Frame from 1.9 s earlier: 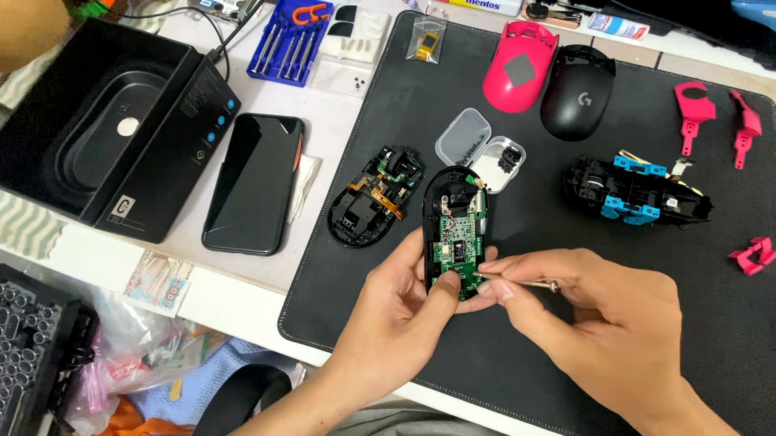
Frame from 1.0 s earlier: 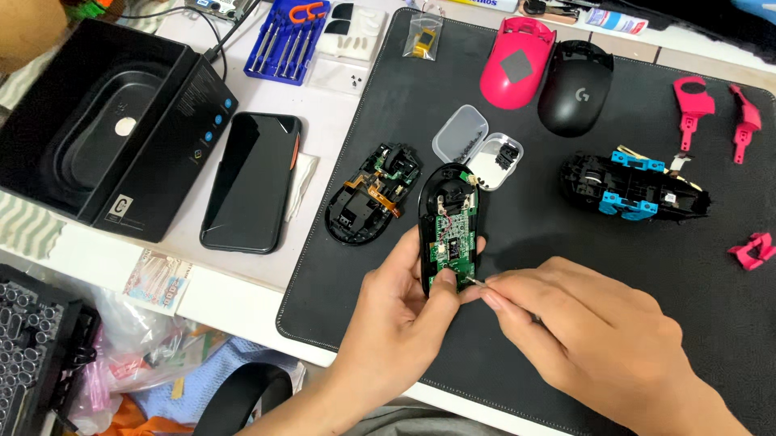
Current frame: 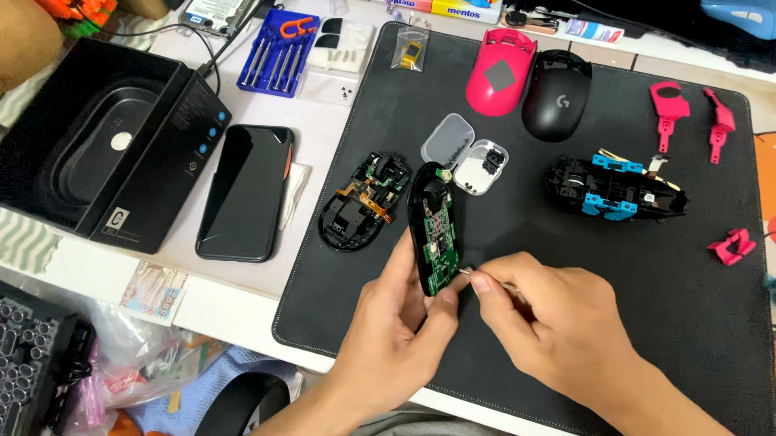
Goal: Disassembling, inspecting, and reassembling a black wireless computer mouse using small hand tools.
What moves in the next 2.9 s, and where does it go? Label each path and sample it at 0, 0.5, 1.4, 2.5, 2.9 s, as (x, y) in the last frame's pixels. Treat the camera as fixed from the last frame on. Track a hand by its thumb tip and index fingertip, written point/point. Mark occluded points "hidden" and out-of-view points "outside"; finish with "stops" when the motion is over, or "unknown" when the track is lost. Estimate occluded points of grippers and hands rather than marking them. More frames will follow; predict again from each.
black mouse base with green circuit board: (434, 229) (445, 226) (482, 301) (516, 305) (502, 292)
small silver screwdriver: (500, 286) (527, 277) (560, 266) stops
left hand: (452, 292)/(448, 214) (448, 273)/(432, 213) (491, 250)/(502, 242) (490, 263)/(548, 250) (486, 251)/(524, 240)
right hand: (486, 284)/(486, 287) (510, 277)/(516, 287) (680, 194)/(683, 171) (678, 179)/(678, 182) (600, 223)/(595, 219)

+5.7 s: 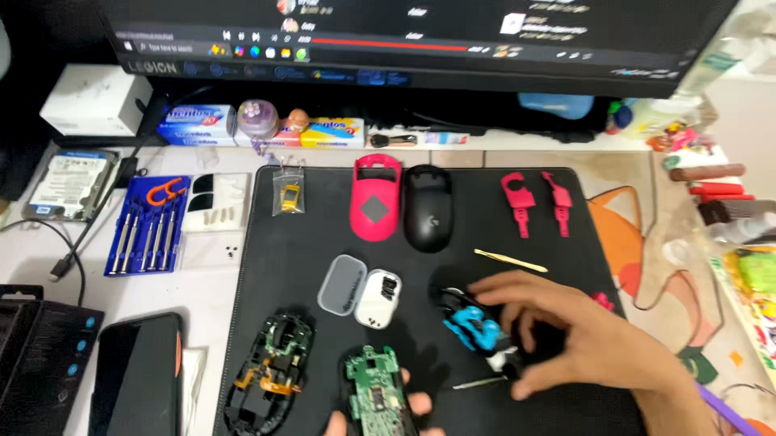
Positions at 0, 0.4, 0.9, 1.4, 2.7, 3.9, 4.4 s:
black mouse base with green circuit board: (378, 400) (430, 383) (474, 334) (471, 312) (484, 347) (477, 311) (498, 325)
black mouse upper frame with blue side buttons: (478, 331) (535, 366) (643, 384) (542, 322) (564, 336) (562, 334) (548, 334)
left hand: (336, 407)/(400, 376) (402, 369)/(446, 338) (461, 324)/(477, 306) (466, 337)/(449, 306) (468, 351)/(513, 318) (441, 335)/(461, 297) (470, 368)/(487, 299)
right hand: (512, 393)/(478, 302) (528, 427)/(487, 296) outside/(595, 287) (611, 331)/(524, 270) (543, 419)/(584, 290) (501, 394)/(590, 299) (493, 388)/(575, 300)

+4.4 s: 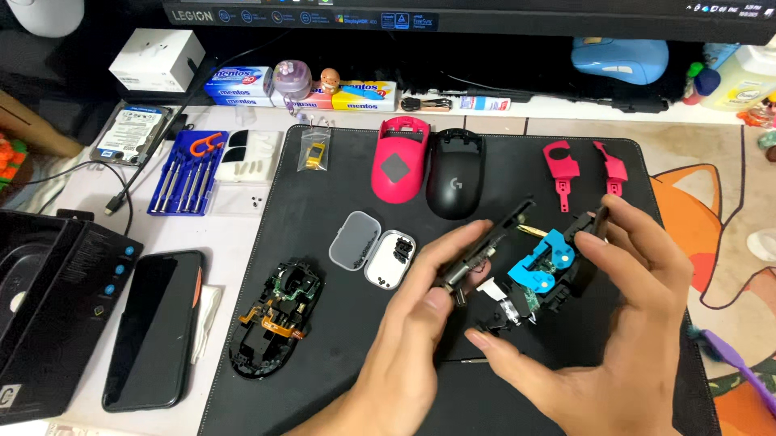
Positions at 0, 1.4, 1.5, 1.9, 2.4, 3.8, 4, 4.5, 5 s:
black mouse base with green circuit board: (485, 251) (483, 261) (485, 261) (488, 262) (485, 269) (498, 264) stops
black mouse upper frame with blue side buttons: (546, 274) (524, 280) (524, 280) (527, 284) (526, 290) (535, 289) (532, 290) (524, 287) (523, 290)
left hand: (440, 286)/(482, 228) (448, 326)/(491, 242) (461, 323)/(492, 243) (464, 319)/(497, 243) (456, 310)/(495, 253) (448, 278)/(509, 269) (452, 279)/(514, 270) (454, 291)/(512, 257) (452, 291)/(508, 271)
right hand: (477, 333)/(587, 239) (463, 334)/(562, 244) (467, 331)/(560, 244) (472, 329)/(563, 252) (467, 334)/(559, 261) (459, 320)/(573, 283) (458, 319)/(574, 280) (450, 324)/(566, 278) (448, 321)/(557, 292)

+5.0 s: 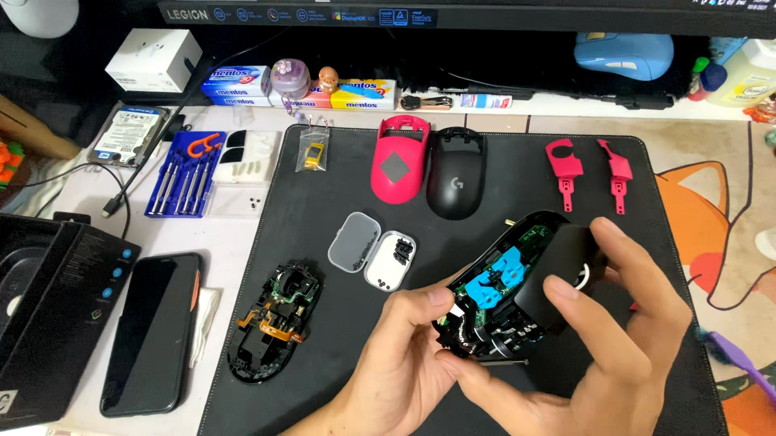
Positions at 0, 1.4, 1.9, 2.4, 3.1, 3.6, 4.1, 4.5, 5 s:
black mouse base with green circuit board: (495, 266) (487, 277) (443, 251) (437, 299) (464, 324) (470, 330) (467, 334) (463, 326) (468, 329)
small silver screwdriver: (504, 362) (504, 362) (504, 362) (579, 331) hidden hidden (587, 365) (574, 299) (540, 309)
black mouse upper frame with blue side buttons: (524, 294) (522, 280) (472, 264) (438, 312) (465, 337) (470, 341) (466, 346) (463, 337) (469, 340)
left hand: (452, 295)/(509, 274) (505, 330)/(494, 244) (437, 264)/(432, 231) (421, 248)/(458, 256) (428, 246)/(507, 246) (442, 253)/(519, 257) (444, 258)/(522, 262) (430, 247)/(502, 246) (436, 252)/(508, 250)
right hand: (447, 326)/(560, 297) (484, 324)/(568, 242) (514, 373)/(507, 349) (594, 354)/(575, 308) (539, 317)/(533, 295) (531, 327)/(517, 301) (525, 331)/(514, 300) (587, 326)/(570, 296) (538, 320)/(521, 319)

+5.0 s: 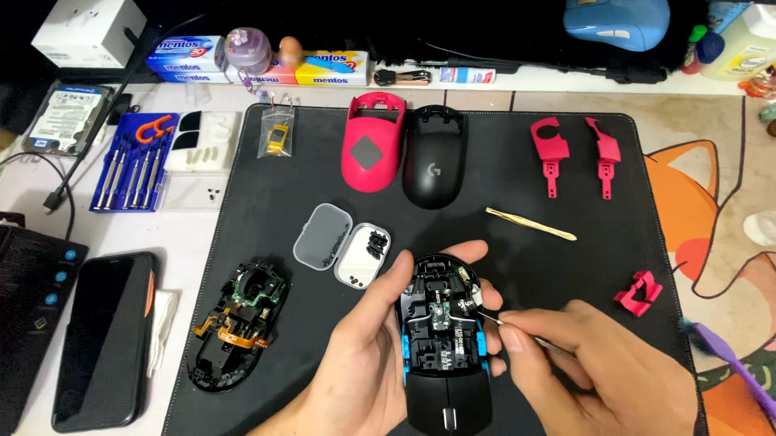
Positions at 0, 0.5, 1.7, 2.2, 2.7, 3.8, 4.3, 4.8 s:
black mouse base with green circuit board: (444, 339) (446, 338) (441, 337) (437, 331) (444, 342) (439, 312) (453, 304) (442, 313)
small silver screwdriver: (519, 331) (530, 335) (527, 334) (540, 313) (525, 325) hidden (538, 345) (538, 345)
black mouse upper frame with blue side buttons: (444, 351) (447, 350) (442, 348) (439, 344) (445, 357) (445, 323) (472, 320) (461, 325)
left hand: (408, 256)/(487, 250) (408, 257)/(485, 249) (407, 257)/(480, 249) (393, 255)/(469, 240) (406, 269)/(488, 255) (386, 265)/(440, 226) (420, 329)/(449, 238) (414, 317)/(436, 252)
right hand: (519, 326)/(501, 324) (524, 312)/(509, 316) (510, 328)/(493, 317) (529, 318)/(523, 324) (513, 329)/(500, 313) outside/(513, 275) (468, 379)/(508, 294) (463, 367)/(507, 299)

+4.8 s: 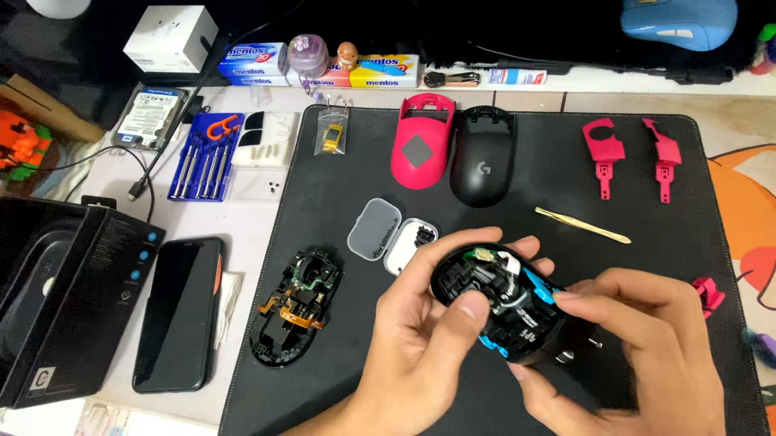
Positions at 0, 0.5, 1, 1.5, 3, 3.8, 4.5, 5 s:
black mouse base with green circuit board: (500, 299) (528, 302) (523, 303) (504, 288) (530, 309) (536, 318) (531, 313) (527, 315)
black mouse upper frame with blue side buttons: (519, 311) (552, 310) (544, 313) (529, 317) (563, 319) (561, 323) (562, 324) (564, 331)
left hand: (482, 295)/(498, 239) (471, 278)/(492, 238) (485, 287)/(481, 247) (473, 293)/(469, 252) (511, 307)/(503, 260) (500, 302)/(498, 279) (511, 320)/(507, 284) (516, 326)/(495, 278)
right hand: (514, 356)/(564, 291) (557, 357)/(602, 274) (554, 354)/(580, 287) (541, 350)/(554, 299) (528, 368)/(524, 312) (543, 358)/(526, 321) (544, 351)/(528, 320) (539, 366)/(566, 354)

